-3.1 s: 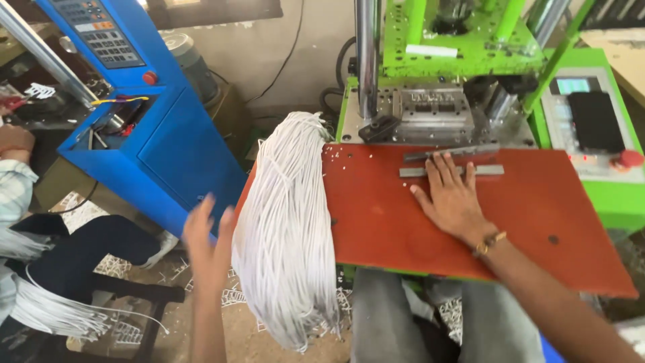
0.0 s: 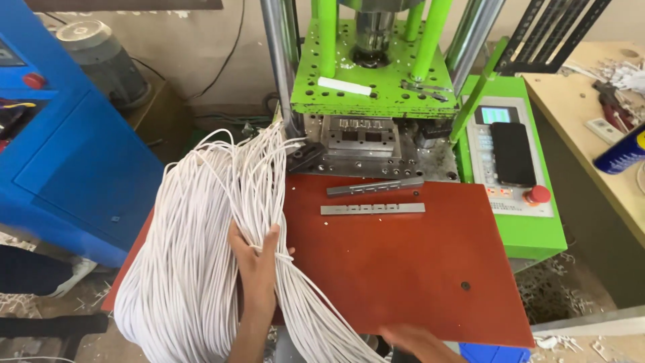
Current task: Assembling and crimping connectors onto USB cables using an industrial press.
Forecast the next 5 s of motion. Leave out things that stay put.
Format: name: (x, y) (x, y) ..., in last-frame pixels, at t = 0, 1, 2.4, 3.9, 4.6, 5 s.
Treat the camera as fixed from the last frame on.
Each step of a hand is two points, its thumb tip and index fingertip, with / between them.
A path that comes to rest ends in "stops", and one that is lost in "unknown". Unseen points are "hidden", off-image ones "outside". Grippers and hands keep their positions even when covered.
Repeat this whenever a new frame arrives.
smaller bundle of white USB cables with connectors: (270, 232) (293, 223) (283, 234) stops
single white cable: (282, 257) (296, 234) (364, 267) (257, 282) (252, 269) (261, 263)
left hand: (280, 233)/(239, 222) (286, 225)/(284, 222) (276, 240)/(279, 233) (271, 250)/(274, 224) (259, 248)/(247, 250) (251, 196)/(248, 206)
right hand: (373, 321)/(375, 283) (310, 276)/(324, 243) (491, 263)/(484, 270) (411, 324)/(410, 288) (298, 218)/(293, 202) (310, 224)/(315, 225)

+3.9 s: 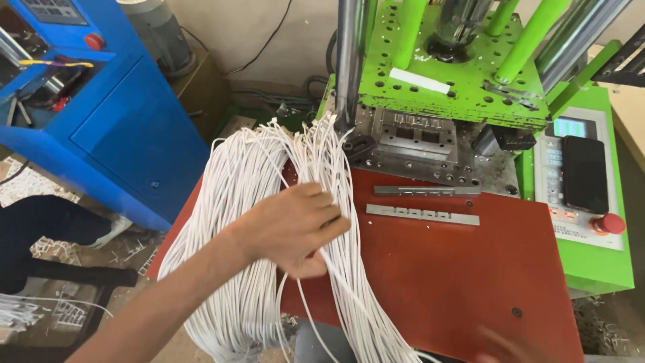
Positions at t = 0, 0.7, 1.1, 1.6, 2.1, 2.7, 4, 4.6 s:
smaller bundle of white USB cables with connectors: (341, 247) (341, 247) (327, 235) (330, 236) (328, 237) (327, 233) (302, 265) (301, 262)
single white cable: (302, 287) (289, 268) (297, 263) (302, 262) (303, 264) (305, 251) hidden hidden
left hand: (319, 256)/(325, 229) (298, 248)/(285, 248) (295, 194)/(289, 202) (280, 184)/(281, 187) (287, 190)/(294, 200) (289, 185)/(293, 191) (322, 305)/(330, 269) (332, 286)/(333, 268)
right hand: (442, 347)/(444, 309) (345, 224)/(340, 206) (354, 230)/(358, 232) (343, 196)/(344, 187) (328, 169)/(333, 166) (321, 176)/(338, 168) (346, 245)/(336, 237) (304, 259)/(311, 238)

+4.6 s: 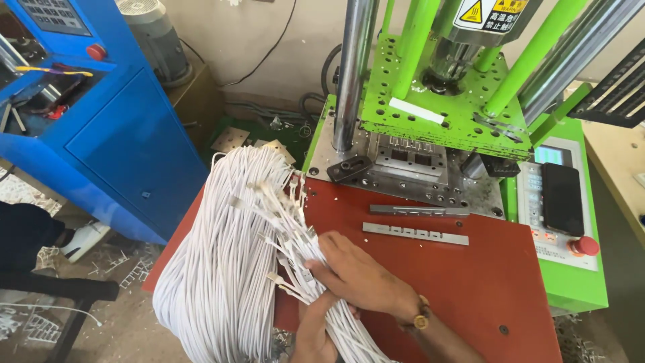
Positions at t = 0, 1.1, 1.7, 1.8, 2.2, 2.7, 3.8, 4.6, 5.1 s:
smaller bundle of white USB cables with connectors: (307, 267) (308, 250) (309, 255) (310, 255) (303, 252) (302, 256) (308, 256) stops
left hand: (335, 292)/(335, 275) (319, 269)/(335, 234) (320, 279)/(330, 256) (322, 278)/(331, 255) (317, 276)/(328, 240) (315, 278)/(325, 236) (319, 278)/(329, 238) (322, 278)/(334, 253) (323, 283)/(332, 252)
right hand: (312, 264)/(317, 244) (329, 278)/(333, 251) (322, 225)/(321, 222) (321, 222)/(319, 221) (320, 183)/(325, 186) (324, 187)/(334, 185) (346, 196)/(344, 201) (324, 237)/(321, 227) (322, 231)/(322, 221)

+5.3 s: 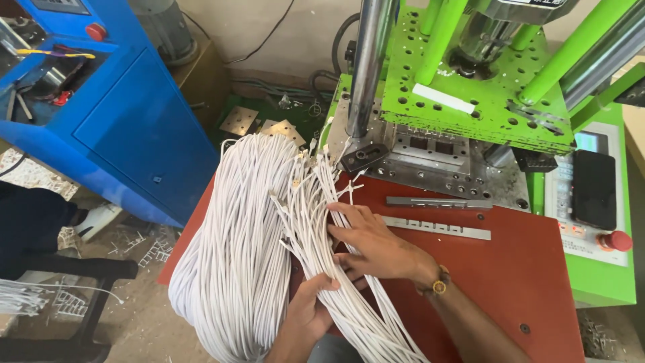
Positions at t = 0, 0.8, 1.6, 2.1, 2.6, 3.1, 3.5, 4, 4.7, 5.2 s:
left hand: (336, 286)/(343, 258) (331, 288)/(346, 241) (338, 279)/(353, 245) (313, 258)/(340, 241) (312, 260)/(336, 244) (314, 261)/(335, 248) (312, 260)/(335, 246) (311, 262)/(331, 250) (312, 260)/(331, 246) (313, 260)/(346, 244)
right hand: (341, 263)/(329, 237) (316, 171)/(320, 154) (315, 164)/(318, 154) (318, 238)/(304, 200) (318, 236)/(323, 221) (317, 227)/(315, 210) (321, 236)/(309, 212) (312, 238)/(311, 215) (318, 245)/(319, 231) (331, 173)/(331, 162)

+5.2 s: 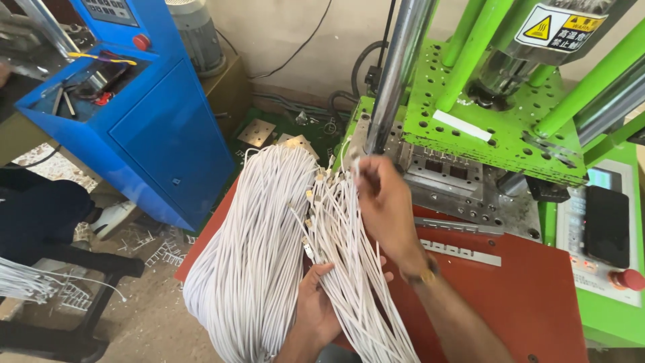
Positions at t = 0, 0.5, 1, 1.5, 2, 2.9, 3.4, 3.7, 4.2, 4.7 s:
left hand: (328, 263)/(360, 251) (324, 263)/(347, 253) (325, 265)/(355, 251) (324, 265)/(358, 247) (329, 266)/(347, 255) (339, 273)/(351, 263) (340, 274)/(359, 258) (334, 274)/(353, 256) (333, 278)/(343, 267) (329, 278)/(343, 264)
right hand: (352, 181)/(353, 171) (332, 224)/(334, 207) (348, 192)/(353, 184) (333, 215)/(331, 192) (339, 207)/(354, 188) (332, 186)/(337, 171) (344, 171)/(352, 166) (333, 201)/(336, 188) (318, 230)/(317, 216) (319, 209)/(318, 184)

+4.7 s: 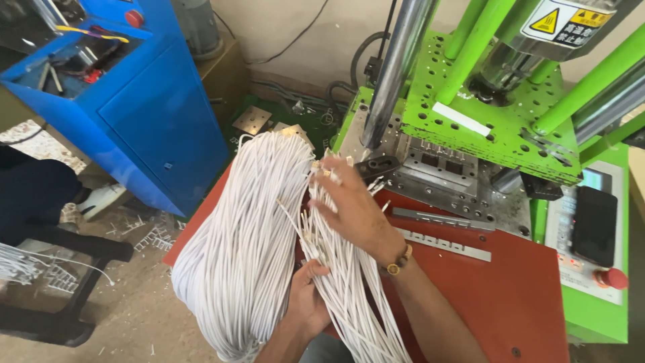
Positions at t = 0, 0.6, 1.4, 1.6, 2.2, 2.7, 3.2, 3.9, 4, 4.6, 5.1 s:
smaller bundle of white USB cables with connectors: (343, 264) (344, 276) (345, 265) (347, 265) (349, 267) (353, 264) (354, 274) stops
right hand: (320, 200)/(320, 176) (329, 273)/(324, 235) (327, 270)/(332, 248) (329, 269)/(334, 249) (341, 243)/(343, 232) (346, 171)/(348, 163) (322, 244)/(323, 217) (346, 279)/(343, 267) (347, 276)/(345, 269) (344, 285)/(336, 261) (373, 165)/(371, 154)

